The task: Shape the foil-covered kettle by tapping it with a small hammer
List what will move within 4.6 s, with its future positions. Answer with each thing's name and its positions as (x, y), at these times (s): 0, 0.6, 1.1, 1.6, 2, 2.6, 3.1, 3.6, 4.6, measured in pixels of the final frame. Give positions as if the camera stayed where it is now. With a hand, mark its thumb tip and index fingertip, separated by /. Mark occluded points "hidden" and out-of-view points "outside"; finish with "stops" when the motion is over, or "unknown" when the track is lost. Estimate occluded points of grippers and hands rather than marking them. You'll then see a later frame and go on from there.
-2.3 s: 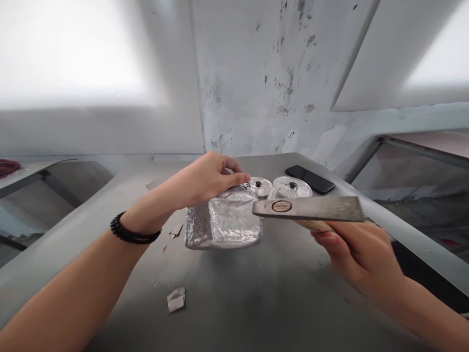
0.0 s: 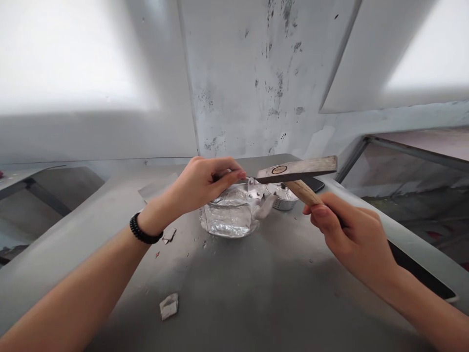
foil-covered silver kettle: (230, 208) (230, 212) (233, 213) (239, 202) (227, 209) (217, 214) (230, 209) stops
small wooden-handled hammer: (299, 186) (292, 186) (289, 188) (287, 189) (296, 188) (288, 187) (291, 183) (269, 196) (269, 192)
left hand: (243, 175)/(241, 182) (244, 184)/(236, 195) (252, 210)/(247, 215) (245, 215)/(244, 203) (232, 187)/(216, 196) (231, 176)/(235, 177) (240, 187)/(248, 169) (243, 182)/(246, 169) (245, 179)/(248, 168)
right hand: (312, 206)/(309, 218) (306, 207)/(305, 218) (305, 210)/(304, 221) (304, 210)/(302, 220) (308, 209)/(306, 220) (299, 213)/(293, 225) (302, 209)/(291, 221) (291, 215)/(290, 226) (290, 211)/(301, 229)

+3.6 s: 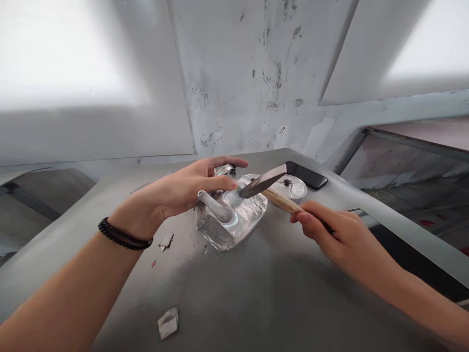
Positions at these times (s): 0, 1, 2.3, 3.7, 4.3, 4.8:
foil-covered silver kettle: (232, 211) (232, 211) (236, 212) (222, 234) (218, 231) (219, 229)
small wooden-handled hammer: (274, 196) (274, 191) (307, 174) (332, 215) (309, 235) (284, 246)
left hand: (246, 183)/(248, 167) (248, 179)/(250, 166) (253, 183)/(254, 168) (239, 212)/(248, 194) (252, 200)/(259, 192) (253, 199)/(258, 190)
right hand: (300, 217)/(298, 228) (299, 213)/(310, 232) (318, 206)/(322, 227) (334, 234)/(320, 249) (307, 243)/(305, 251) (301, 249)/(309, 259)

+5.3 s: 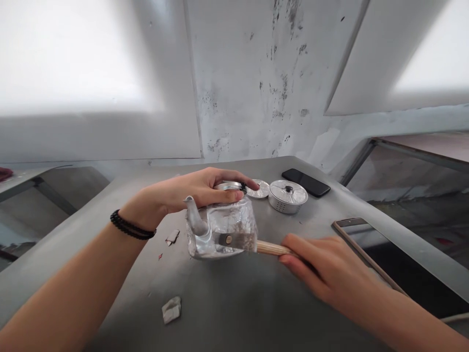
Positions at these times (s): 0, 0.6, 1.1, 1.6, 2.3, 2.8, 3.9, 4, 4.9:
foil-covered silver kettle: (221, 224) (220, 218) (221, 216) (221, 218) (227, 225) (225, 225) (221, 211) (222, 210) hidden
small wooden-handled hammer: (261, 245) (298, 224) (277, 242) (272, 252) (253, 288) (269, 303) (264, 274) (256, 262) (265, 253)
left hand: (252, 199)/(258, 193) (248, 182)/(252, 180) (243, 178)/(242, 176) (247, 187)/(248, 178) (261, 191)/(262, 185) (260, 193)/(260, 184) (241, 171)/(237, 172) (242, 171)/(239, 172) unknown
right hand: (284, 256)/(299, 269) (305, 242)/(305, 252) (300, 252)/(298, 254) (302, 259)/(300, 260) (291, 288)/(296, 270) (299, 286)/(301, 267) (298, 271)/(296, 262) (294, 268)/(302, 267) (300, 254)/(306, 255)

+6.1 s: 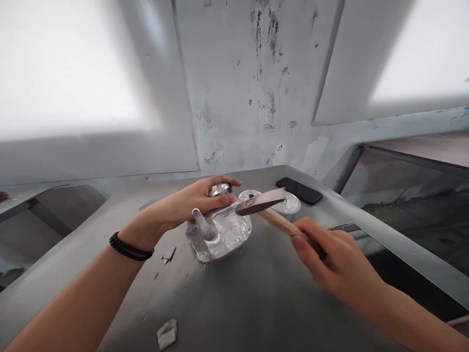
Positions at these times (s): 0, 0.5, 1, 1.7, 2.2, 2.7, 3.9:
foil-covered silver kettle: (219, 228) (218, 232) (213, 223) (213, 237) (211, 233) (212, 231) (230, 239)
small wooden-handled hammer: (271, 214) (267, 235) (288, 213) (281, 213) (275, 216) (273, 220) (276, 210)
left hand: (242, 197)/(242, 186) (245, 204)/(249, 193) (240, 205)/(241, 192) (213, 205)/(208, 189) (206, 202)/(205, 201) (214, 206)/(214, 206) (221, 214)/(212, 217)
right hand: (290, 239)/(300, 254) (293, 243)/(298, 250) (303, 229)/(310, 244) (299, 230)/(302, 239) (295, 233)/(297, 240) (293, 235)/(296, 243) (293, 230)/(301, 240)

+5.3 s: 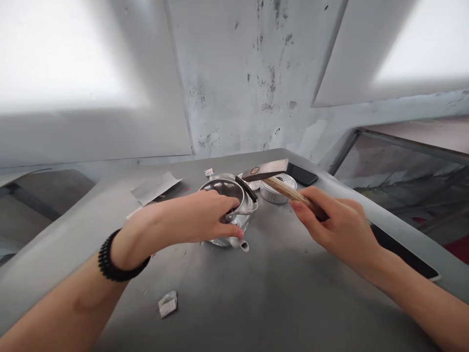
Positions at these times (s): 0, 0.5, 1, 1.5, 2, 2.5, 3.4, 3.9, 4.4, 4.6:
foil-covered silver kettle: (226, 210) (221, 198) (227, 201) (219, 204) (215, 200) (210, 208) (217, 198) (215, 194) stops
left hand: (247, 236)/(221, 230) (230, 221)/(222, 208) (224, 211)/(224, 209) (217, 196)/(220, 183) (209, 195)/(214, 175) (197, 202)/(204, 181) (201, 203)/(203, 193) (229, 190)/(218, 195) (219, 198)/(218, 190) (207, 200)/(211, 196)

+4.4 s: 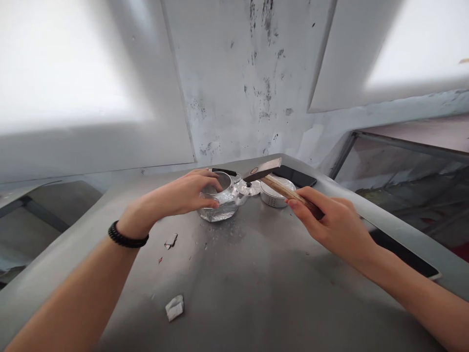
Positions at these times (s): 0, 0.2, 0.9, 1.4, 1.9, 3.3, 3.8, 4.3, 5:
foil-covered silver kettle: (219, 199) (217, 200) (217, 197) (210, 204) (214, 205) (214, 199) (218, 199) (210, 211) (212, 211)
small wooden-handled hammer: (271, 181) (273, 183) (270, 184) (274, 181) (259, 197) (265, 189) (267, 194) (277, 196) (278, 191)
left hand: (221, 204)/(221, 197) (210, 207)/(213, 203) (214, 203)/(215, 199) (207, 178)/(207, 187) (217, 174)/(223, 176) (214, 165)/(216, 180) (219, 167)/(218, 180) (225, 175)/(219, 187) (218, 169)/(213, 186)
right hand: (290, 205)/(296, 212) (289, 204)/(296, 212) (289, 205)/(296, 213) (288, 205)/(286, 213) (274, 214)/(283, 229) (284, 208)/(293, 220) (281, 213)/(291, 223) (288, 216)/(295, 226) (285, 215)/(299, 228)

